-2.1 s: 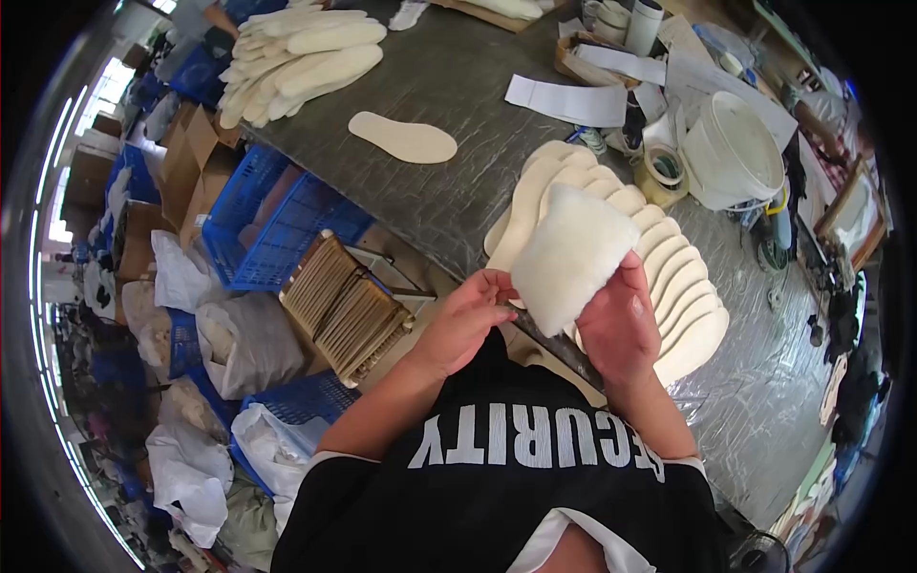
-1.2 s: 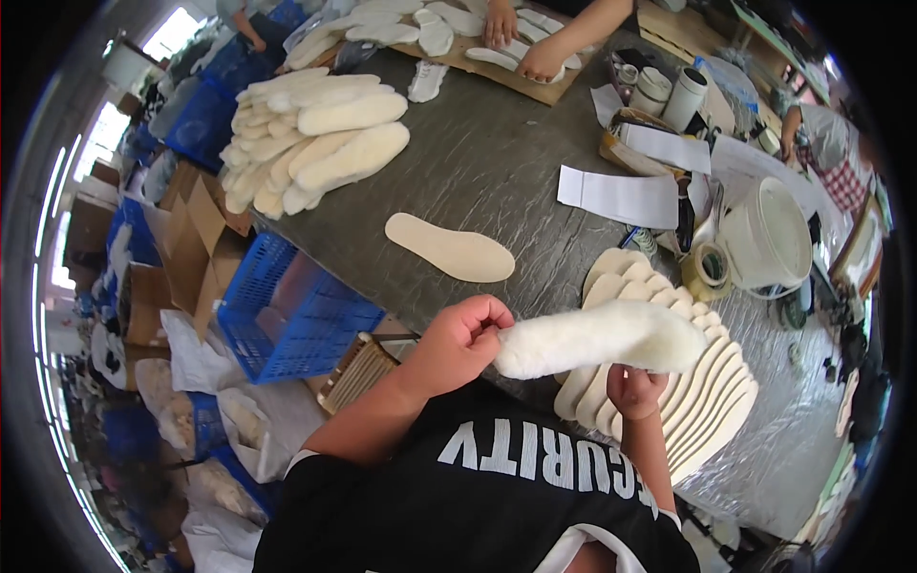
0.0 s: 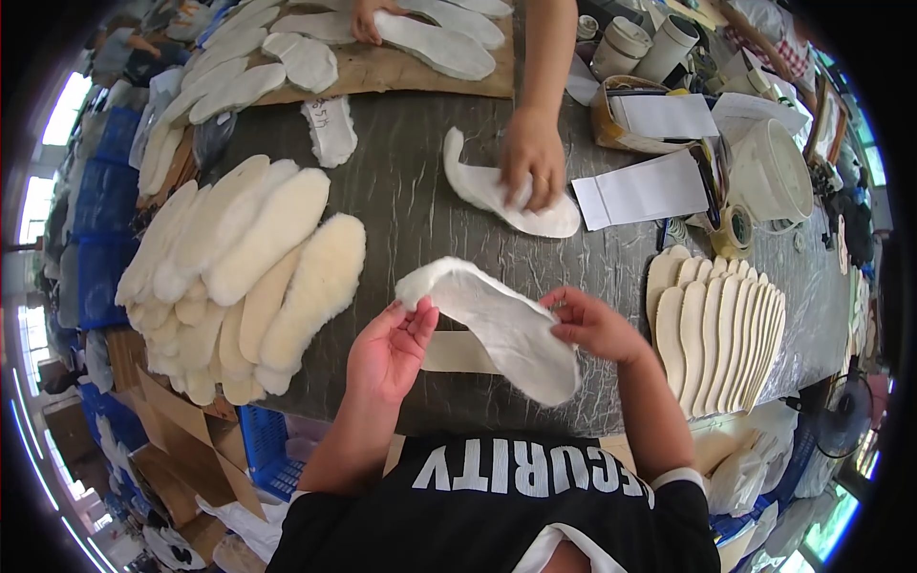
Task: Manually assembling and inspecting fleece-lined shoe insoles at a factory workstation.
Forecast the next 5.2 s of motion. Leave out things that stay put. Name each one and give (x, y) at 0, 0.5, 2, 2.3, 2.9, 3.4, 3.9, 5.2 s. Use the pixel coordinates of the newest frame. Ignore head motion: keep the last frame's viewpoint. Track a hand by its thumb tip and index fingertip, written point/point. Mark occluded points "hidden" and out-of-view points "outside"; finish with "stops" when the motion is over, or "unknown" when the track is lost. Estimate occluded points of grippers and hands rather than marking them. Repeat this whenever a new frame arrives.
white fleece insole liner: (497, 318) (502, 306) (508, 294) (507, 280) stops
flat beige insole base: (461, 352) (461, 352) (460, 416) (456, 404) (511, 364) (451, 343) (515, 378) (513, 367)
left hand: (395, 308)/(402, 300) (366, 296)/(375, 304) (430, 423)/(450, 417) (420, 432)/(439, 416) (470, 402)/(492, 348) (439, 385)/(444, 325) (475, 409)/(502, 352) (471, 392)/(503, 344)
right hand: (552, 335)/(537, 310) (547, 281)/(539, 277) (591, 322)/(590, 315) (576, 356)/(577, 335) (603, 387)/(594, 372) (552, 415)/(555, 405) (569, 405)/(570, 374) unknown

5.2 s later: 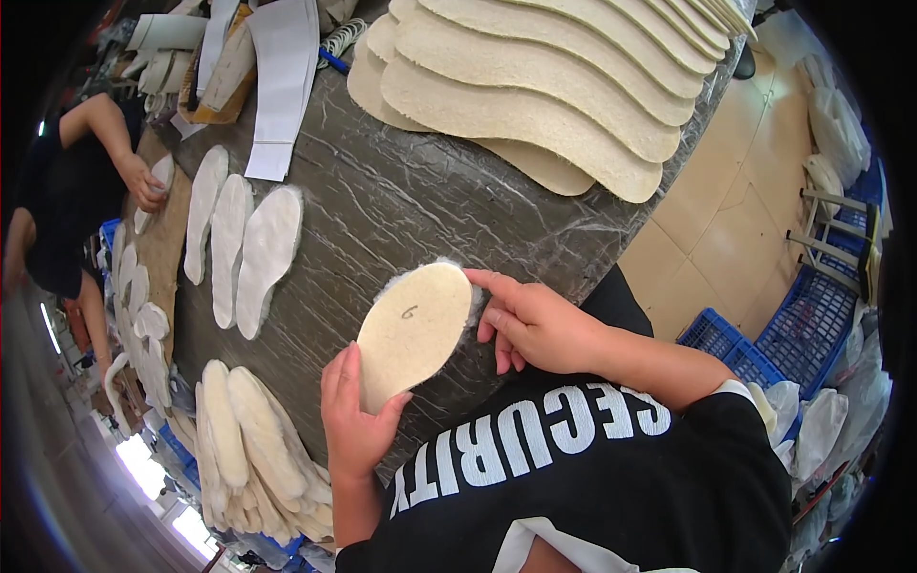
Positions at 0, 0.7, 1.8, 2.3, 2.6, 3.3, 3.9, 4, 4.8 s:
white fleece insole liner: (466, 324) (466, 324) hidden hidden (426, 307) (430, 324) (375, 348) (361, 345) (377, 334)
flat beige insole base: (405, 340) (407, 330) (405, 331) (423, 340) (432, 355) (432, 355) (425, 330) (411, 329) (391, 345)
left hand: (398, 397)/(353, 346) (407, 388)/(359, 334) (415, 370)/(368, 313) (434, 381)/(384, 328) (448, 400)/(400, 347) (449, 400)/(409, 336) (357, 382)/(345, 365) (338, 374)/(338, 361) (362, 360)/(371, 353)

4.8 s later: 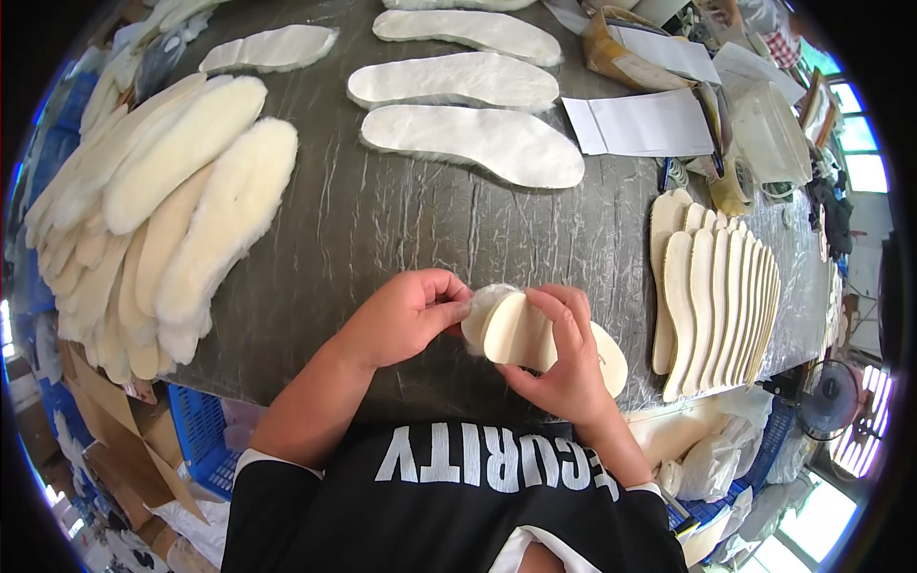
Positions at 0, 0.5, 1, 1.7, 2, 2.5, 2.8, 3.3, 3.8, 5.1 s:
white fleece insole liner: (484, 301) (490, 309) (547, 341) (548, 417) (546, 418) (535, 418) (523, 420) (524, 404) (509, 402) (506, 413)
flat beige insole base: (537, 337) (544, 331) (560, 325) (560, 392) (559, 394) (546, 393) (534, 398) (526, 374) (517, 370) (515, 392)
left hand: (467, 308)/(472, 310) (486, 307)/(487, 313) (482, 225)/(490, 213) (535, 395)/(553, 384) (531, 403)/(550, 392) (518, 409)/(538, 401) (526, 405)/(542, 402) (506, 384)/(523, 383) (508, 379)/(514, 372) (489, 384)/(499, 378)
right hand: (508, 362)/(529, 294) (511, 359)/(536, 287) (576, 368)/(518, 269) (541, 319)/(477, 373) (539, 324)/(480, 376) (515, 324)/(472, 363) (506, 332)/(464, 350) (529, 377)/(524, 381) (523, 375)/(514, 376) (526, 422)/(531, 406)

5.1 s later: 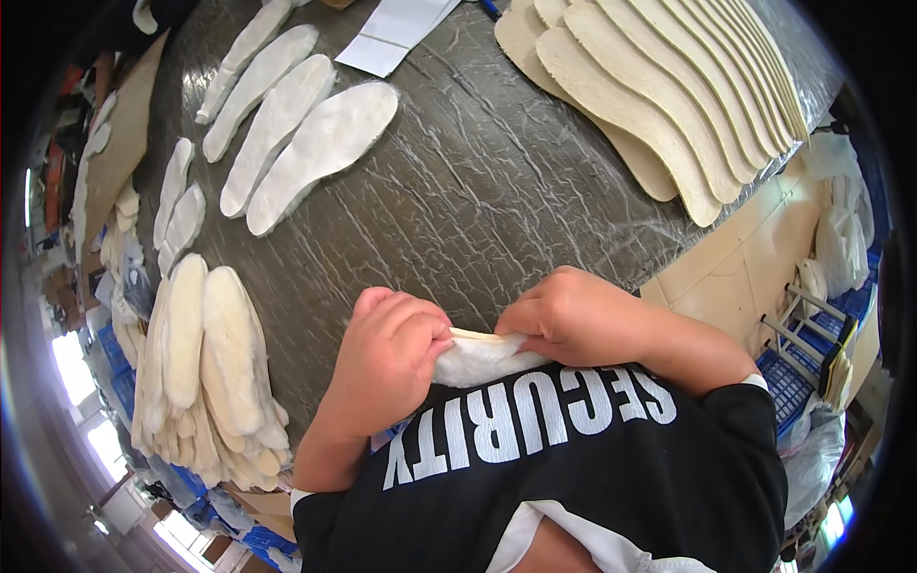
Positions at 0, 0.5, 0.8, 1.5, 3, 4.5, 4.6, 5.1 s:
white fleece insole liner: (480, 362) (486, 356) (484, 352) (487, 341) (472, 345) (494, 330) (495, 328) (491, 340)
flat beige insole base: (479, 337) (484, 336) (479, 329) (481, 320) (460, 311) (475, 304) (476, 302) (477, 312)
left hand: (444, 346)/(438, 339) (394, 340)/(379, 314) (416, 347)/(404, 322) (401, 320)/(393, 314) (427, 328)/(413, 331) (456, 334)/(443, 325) (459, 335)/(446, 326) (445, 327)/(439, 328)
right hand: (518, 356)/(514, 338) (508, 350)/(515, 335) (510, 346)/(516, 331) (526, 340)/(522, 325) (515, 368)/(496, 338) (514, 330)/(485, 311) (514, 329)/(485, 310) (515, 333)/(484, 323)

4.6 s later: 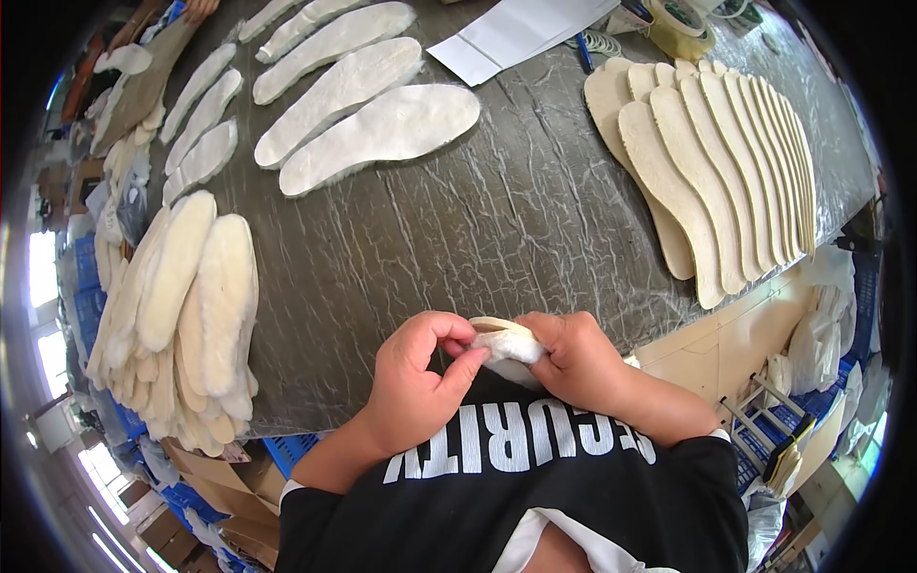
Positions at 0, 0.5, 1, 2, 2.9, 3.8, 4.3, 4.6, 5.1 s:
white fleece insole liner: (513, 354) (506, 364) (524, 365) (594, 405) (609, 431) (557, 434) (573, 449) (571, 449) (568, 435)
flat beige insole base: (502, 325) (499, 335) (521, 328) (635, 340) (633, 389) (573, 403) (574, 424) (583, 422) (578, 408)
left hand: (480, 352)/(472, 341) (469, 342)/(464, 341) (487, 348)/(481, 341) (587, 378)/(592, 369) (595, 428)/(622, 439) (540, 434)/(550, 429) (560, 429)/(571, 439) (564, 419)/(561, 426) (571, 415)/(570, 421)
right hand: (525, 359)/(504, 335) (525, 363)/(500, 347) (518, 343)/(512, 332) (624, 350)/(628, 323) (624, 392)/(623, 370) (565, 420)/(552, 387) (575, 433)/(559, 418) (570, 461)/(559, 430) (565, 439)/(546, 423)

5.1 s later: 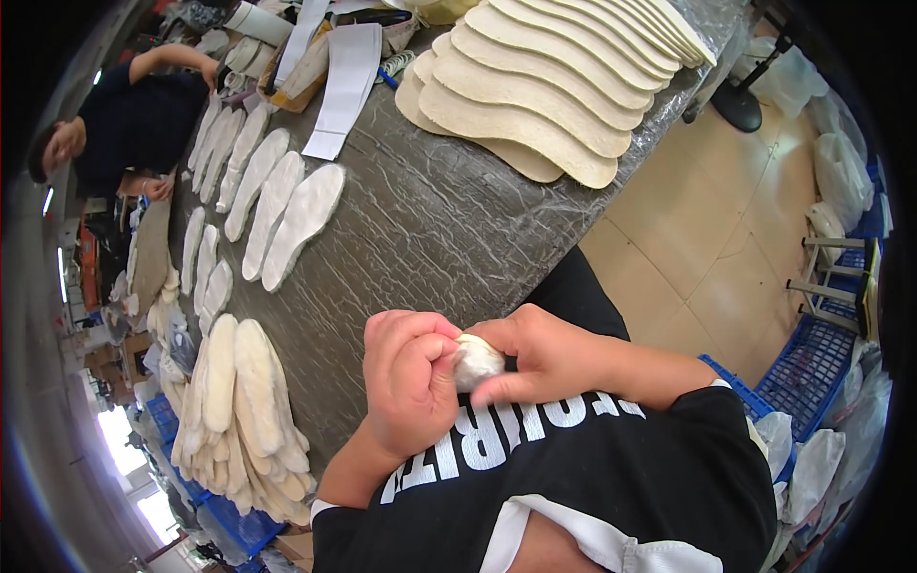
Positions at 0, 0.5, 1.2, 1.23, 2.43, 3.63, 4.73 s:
white fleece insole liner: (477, 368) (487, 364) (487, 359) (488, 359) (516, 347) (448, 380) (405, 304)
flat beige insole base: (471, 340) (487, 345) (483, 336) (484, 334) (510, 324) (442, 352) (372, 287)
left hand: (458, 347)/(448, 349) (459, 366)/(456, 359) (467, 346)/(464, 345) (467, 342)/(463, 341) (508, 370)/(485, 338) (429, 373)/(428, 368) (398, 337)/(319, 251)
right hand: (494, 377)/(455, 365) (501, 357)/(457, 349) (499, 358)/(460, 345) (499, 359)/(462, 346) (532, 327)/(527, 321) (470, 370)/(436, 336) (390, 276)/(366, 262)

